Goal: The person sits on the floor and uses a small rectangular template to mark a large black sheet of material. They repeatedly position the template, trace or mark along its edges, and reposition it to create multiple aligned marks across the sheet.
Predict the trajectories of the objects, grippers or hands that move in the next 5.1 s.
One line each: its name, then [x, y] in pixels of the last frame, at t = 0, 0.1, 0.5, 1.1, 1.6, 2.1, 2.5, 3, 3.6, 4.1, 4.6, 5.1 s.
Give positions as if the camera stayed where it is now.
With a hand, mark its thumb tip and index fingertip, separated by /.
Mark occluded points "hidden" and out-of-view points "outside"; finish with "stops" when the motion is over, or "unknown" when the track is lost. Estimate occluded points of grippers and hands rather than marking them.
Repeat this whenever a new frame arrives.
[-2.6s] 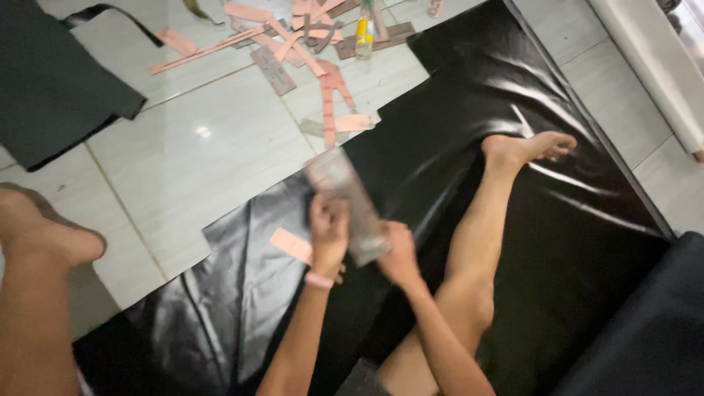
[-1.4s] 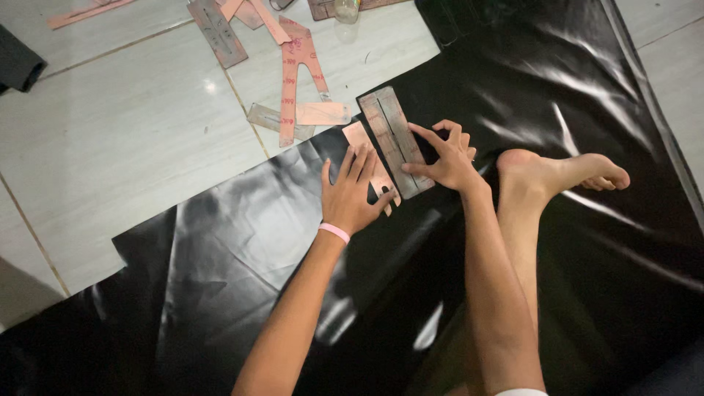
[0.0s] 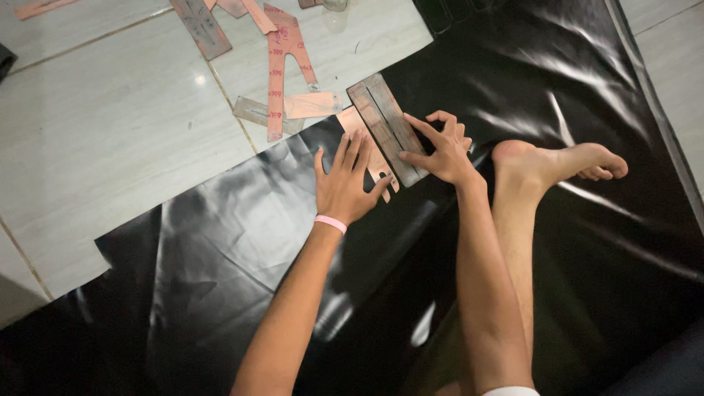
narrow pink notched template: [366, 152] [367, 150] [366, 147] [235, 292] [160, 347] [151, 329] [124, 355] [136, 310] [40, 341] [24, 353] [23, 355] [13, 359]
wide grey slotted template: [388, 129] [389, 128] [388, 126] [415, 130] stops
left hand: [389, 178]/[367, 134] [388, 179]/[367, 133] [388, 177]/[367, 132] [257, 318]/[246, 282] outside/[82, 379] outside outside outside outside [49, 387]/[1, 346] [49, 393]/[3, 345] outside
right hand: [402, 161]/[407, 121] [401, 161]/[408, 121] [401, 159]/[408, 118] [449, 163]/[463, 147] [294, 293]/[300, 274] [166, 362]/[171, 318] [149, 371]/[147, 339] [162, 333]/[161, 305] [85, 370]/[66, 325] [64, 385]/[54, 335] [73, 382]/[48, 339] [65, 386]/[39, 342]

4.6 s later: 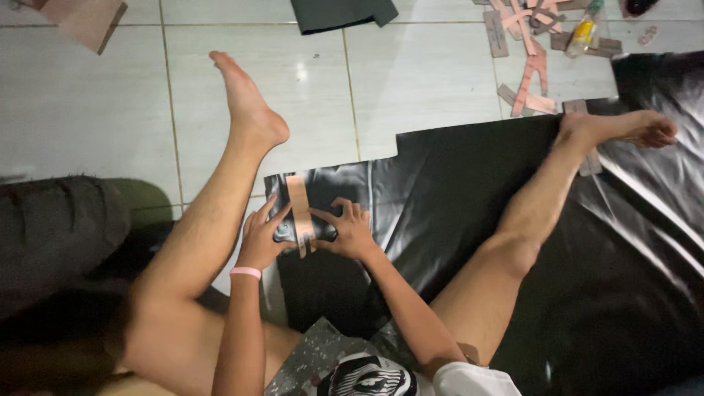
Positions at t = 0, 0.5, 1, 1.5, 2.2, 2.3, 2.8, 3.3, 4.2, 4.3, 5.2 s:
marking pen: hidden hidden hidden [333, 216] [347, 221] [345, 218] hidden hidden hidden hidden hidden
left hand: [296, 248]/[291, 204] [287, 248]/[287, 202] [290, 252]/[289, 204] [293, 241]/[303, 220] [299, 228]/[282, 196] [288, 235]/[277, 204] [295, 252]/[290, 208] [295, 254]/[293, 206] [294, 254]/[291, 208] [296, 255]/[292, 208] [327, 228]/[315, 208]
right hand: [313, 247]/[313, 212] [308, 247]/[308, 211] [305, 247]/[308, 211] [315, 248]/[309, 218] [320, 249]/[328, 210] [314, 250]/[326, 207] [311, 248]/[314, 207] [308, 249]/[313, 207] [306, 249]/[311, 208] [305, 249]/[310, 208] [310, 246]/[294, 242]

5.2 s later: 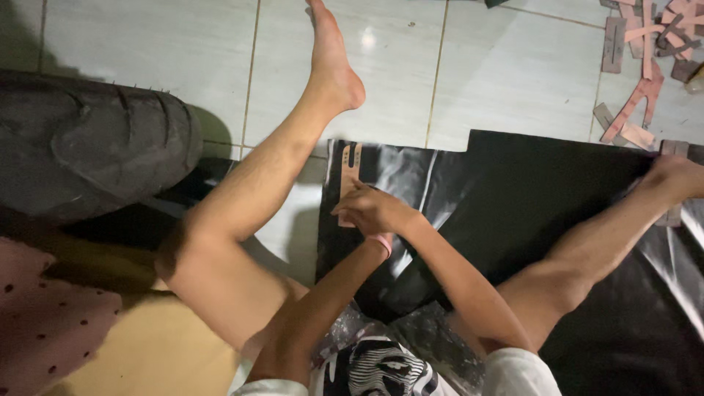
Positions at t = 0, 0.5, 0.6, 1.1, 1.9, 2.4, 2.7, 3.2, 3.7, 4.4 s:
marking pen: hidden hidden hidden [361, 146] [366, 145] [370, 145] [371, 144] [370, 178] [368, 210] [370, 154]
left hand: [367, 208]/[359, 186] [368, 206]/[360, 185] [373, 206]/[368, 184] [345, 197]/[349, 169] [346, 218]/[345, 179] [344, 221]/[357, 158] [342, 220]/[355, 158] [343, 216]/[356, 156] [338, 214]/[352, 160] [341, 210]/[353, 178]
right hand: [351, 223]/[336, 216] [352, 206]/[346, 199] [358, 181]/[355, 172] [372, 152]/[359, 144] [371, 170]/[359, 162] [375, 150]/[365, 144] [381, 149]/[369, 141] [369, 235]/[356, 222] [378, 225]/[368, 214] [378, 159]/[369, 153]

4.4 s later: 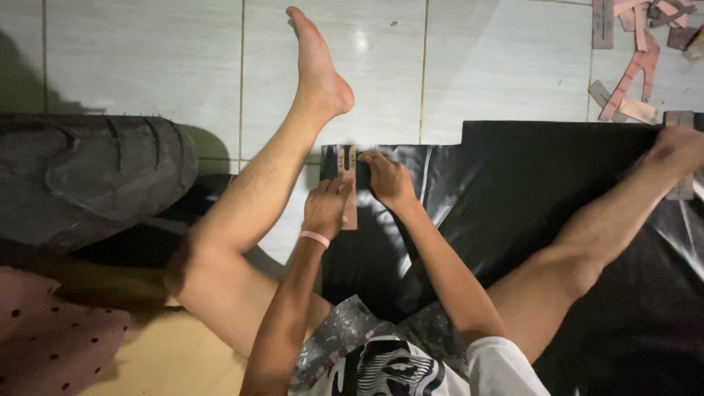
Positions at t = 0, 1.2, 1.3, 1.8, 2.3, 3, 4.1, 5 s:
narrow pink notched template: [348, 187] [347, 191] [346, 191] [345, 198] [352, 229] [398, 215] [351, 181] [349, 176]
marking pen: [364, 157] [358, 156] [357, 156] [350, 167] hidden hidden hidden hidden
left hand: [341, 215]/[349, 182] [340, 217]/[348, 184] [340, 220]/[348, 185] [342, 223]/[349, 186] [347, 164]/[324, 121] [348, 159]/[330, 137] [342, 215]/[340, 171] [343, 215]/[342, 166]
right hand: [372, 162]/[363, 156] [365, 149]/[360, 152] [365, 151]/[359, 151] [356, 168]/[349, 163] [379, 202]/[366, 188] [421, 242]/[429, 225] [353, 218]/[361, 176] [349, 213]/[359, 173]

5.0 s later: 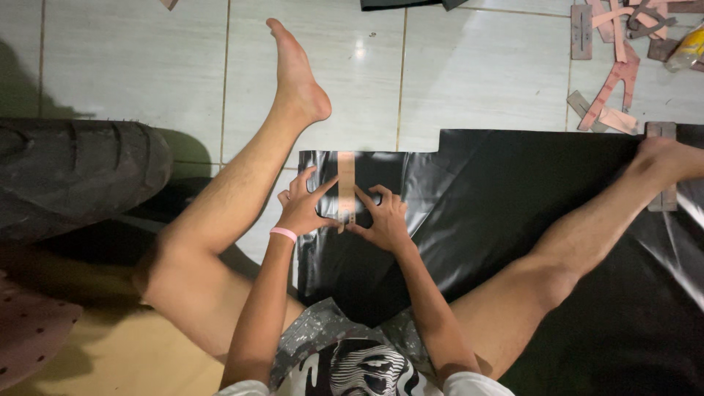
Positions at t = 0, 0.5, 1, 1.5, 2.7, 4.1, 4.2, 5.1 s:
narrow pink notched template: [347, 191] [351, 189] [355, 178] stops
marking pen: hidden [396, 172] [347, 214] [356, 205] [368, 144] [364, 228] [359, 228] [366, 211]
left hand: [340, 231]/[339, 181] [365, 201]/[356, 182] [365, 194]/[350, 192] [362, 192]/[351, 199] [348, 219]/[359, 188] [351, 223]/[359, 202] stops
right hand: [347, 229]/[357, 188] [384, 178]/[390, 166] [350, 217]/[346, 221] [360, 203]/[349, 203] [373, 146]/[362, 142] [369, 243]/[359, 232] [369, 243]/[357, 233] [374, 220]/[360, 213]

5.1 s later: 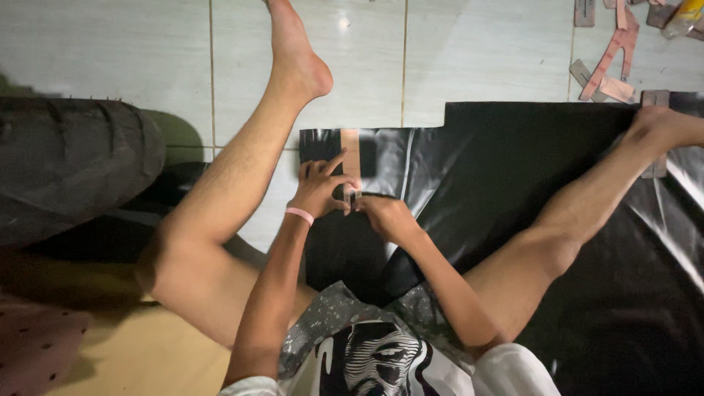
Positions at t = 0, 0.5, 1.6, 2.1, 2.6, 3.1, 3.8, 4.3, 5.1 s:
narrow pink notched template: [351, 171] [350, 169] [350, 172] [350, 171] [339, 198] [336, 196] [400, 194] [383, 182] [383, 177]
marking pen: [362, 201] [368, 208] [363, 202] [362, 193] [426, 221] [431, 220] [426, 218] [419, 192] [418, 191]
left hand: [344, 214]/[353, 189] [346, 211]/[353, 187] [345, 212]/[353, 186] [343, 213]/[353, 187] [351, 195]/[338, 194] [353, 209]/[334, 194] [395, 195]/[378, 178] [372, 215]/[374, 174] [379, 215]/[376, 172]
right hand: [370, 210]/[357, 204] [374, 216]/[364, 209] [369, 207]/[360, 201] [367, 201]/[359, 196] [440, 223]/[431, 224] [428, 229]/[429, 224] [421, 225]/[425, 213] [387, 220]/[392, 186] [386, 217]/[393, 184]

